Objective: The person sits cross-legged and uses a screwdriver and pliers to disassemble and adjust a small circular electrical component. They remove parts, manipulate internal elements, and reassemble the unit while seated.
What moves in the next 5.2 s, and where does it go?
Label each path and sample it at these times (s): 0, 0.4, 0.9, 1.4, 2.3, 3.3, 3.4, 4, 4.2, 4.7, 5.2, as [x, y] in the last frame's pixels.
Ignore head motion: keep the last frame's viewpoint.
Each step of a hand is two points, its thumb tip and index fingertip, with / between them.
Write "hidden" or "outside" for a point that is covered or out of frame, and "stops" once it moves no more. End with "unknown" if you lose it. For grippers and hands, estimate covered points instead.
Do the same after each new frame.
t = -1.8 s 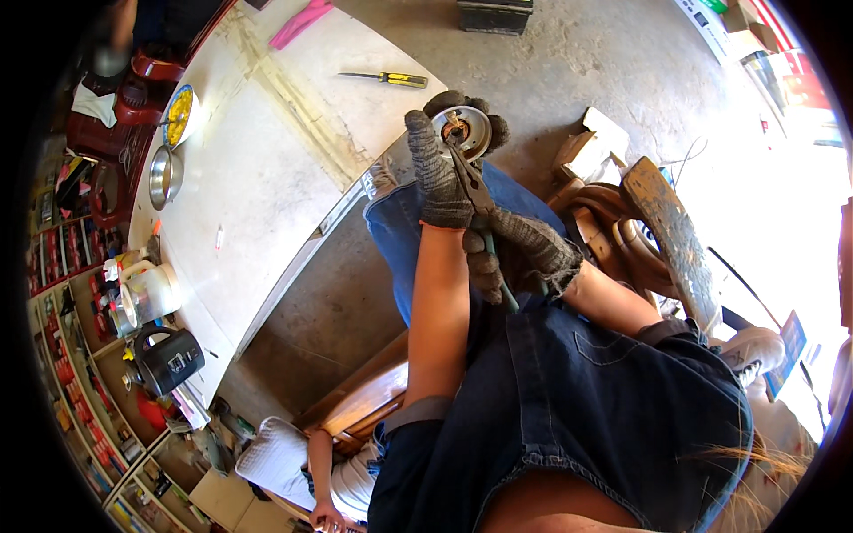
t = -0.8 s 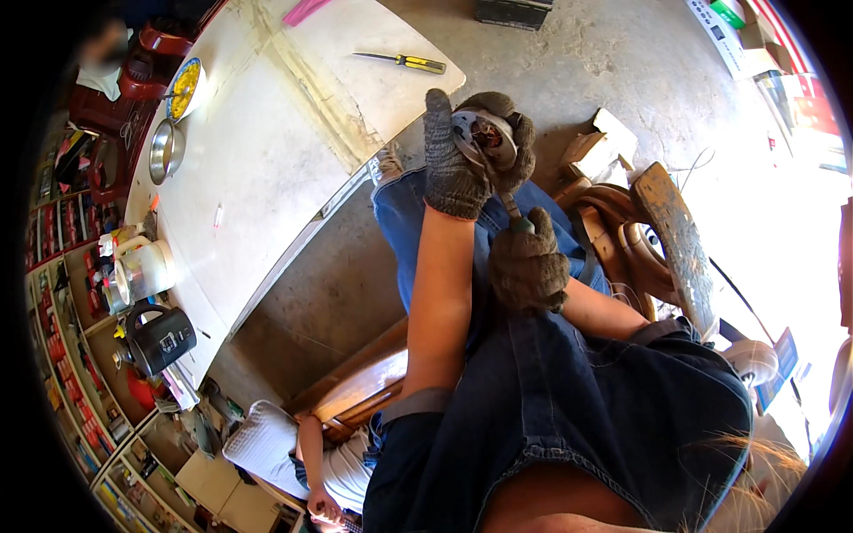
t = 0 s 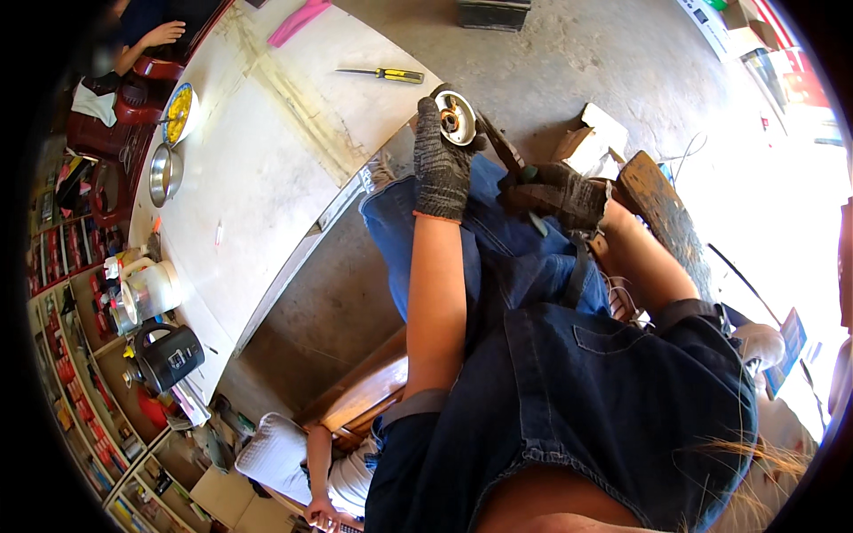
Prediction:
round metal electrical component: [453, 119] [461, 128] [492, 156] [490, 153] [457, 131] [446, 136] [447, 134] [446, 121] [442, 118] [425, 118] [422, 110]
green-handled long-nose pliers: [514, 165] [510, 161] [543, 166] [537, 167] [499, 165] [492, 172] [491, 169] [476, 150] [472, 149] [459, 147] [474, 130]
left hand: [421, 103]/[446, 95] [410, 100]/[464, 100] [476, 109]/[513, 145] [473, 109]/[505, 154] [414, 123]/[458, 87] [399, 124]/[435, 99] [401, 120]/[435, 99] [416, 107]/[438, 106] [409, 103]/[431, 105] [387, 105]/[409, 100] [370, 109]/[405, 95]
right hand: [524, 203]/[505, 194] [523, 189]/[525, 188] [567, 188]/[563, 196] [550, 200]/[547, 186] [507, 199]/[521, 208] [491, 202]/[502, 213] [489, 199]/[500, 204] [479, 167]/[493, 162] [474, 162]/[490, 160] [460, 160]/[481, 152] [465, 155]/[472, 152]

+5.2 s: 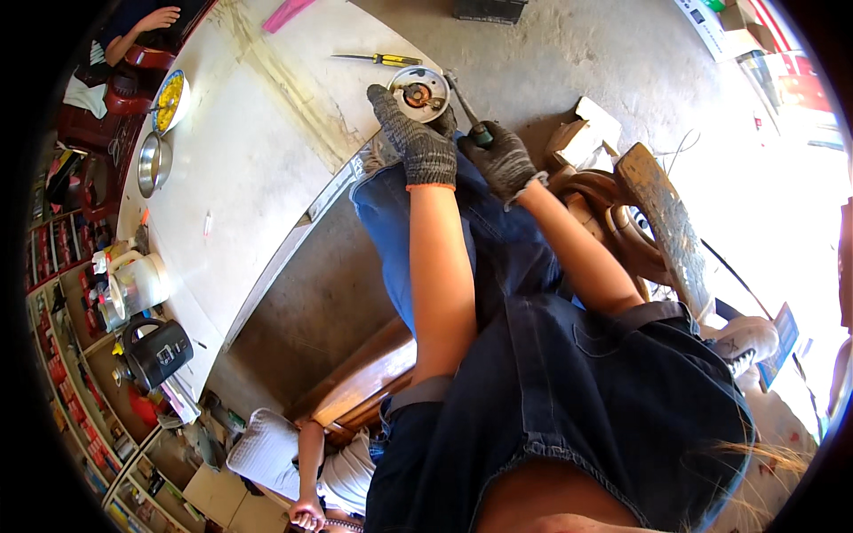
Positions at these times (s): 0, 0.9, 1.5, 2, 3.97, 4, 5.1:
round metal electrical component: [418, 95] [440, 105] [445, 101] [450, 103] [349, 143] [336, 155] [277, 271]
green-handled long-nose pliers: [471, 117] [527, 158] [486, 177] [490, 173] [409, 140] [392, 135] [342, 116]
left hand: [365, 92]/[401, 80] [372, 105]/[431, 72] [378, 100]/[435, 70] [386, 98]/[441, 73] [328, 145]/[333, 130] [301, 155]/[320, 140] [260, 294]/[257, 263]
right hand: [461, 142]/[468, 139] [524, 188]/[497, 188] [487, 222]/[470, 224] [487, 212]/[473, 221] [413, 160]/[414, 177] [399, 153]/[402, 172] [348, 131]/[360, 108]

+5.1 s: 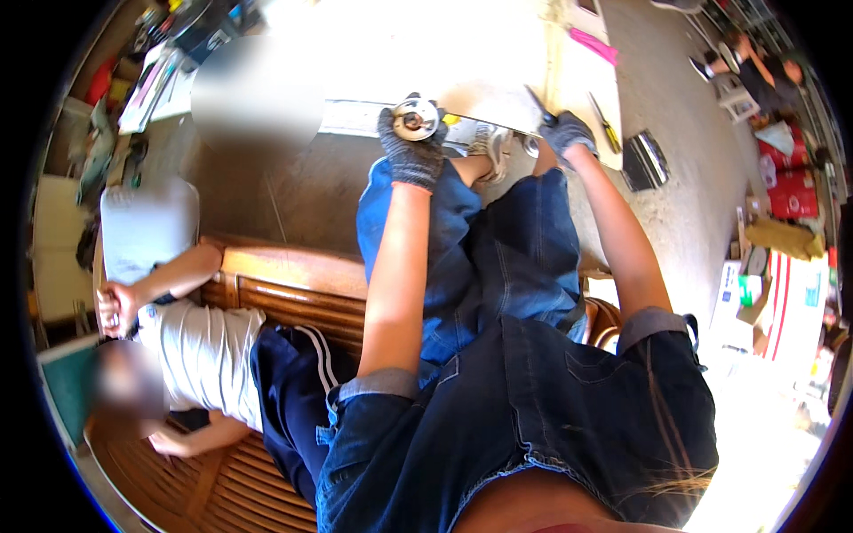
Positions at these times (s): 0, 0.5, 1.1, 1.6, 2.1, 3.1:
round metal electrical component: [414, 120] [455, 123] [510, 90] [529, 93] [554, 98] [554, 98]
green-handled long-nose pliers: [548, 117] [549, 118] [576, 140] [591, 123] [554, 88] [655, 154]
left hand: [384, 112]/[417, 97] [449, 102]/[460, 107] [516, 82]/[502, 62] [542, 103]/[534, 94] [571, 101]/[562, 96] [601, 210]/[606, 198]
right hand: [542, 127]/[557, 127] [554, 127]/[553, 132] [578, 154]/[571, 157] [590, 128]/[583, 124] [545, 105]/[550, 98] [646, 199]/[653, 199]

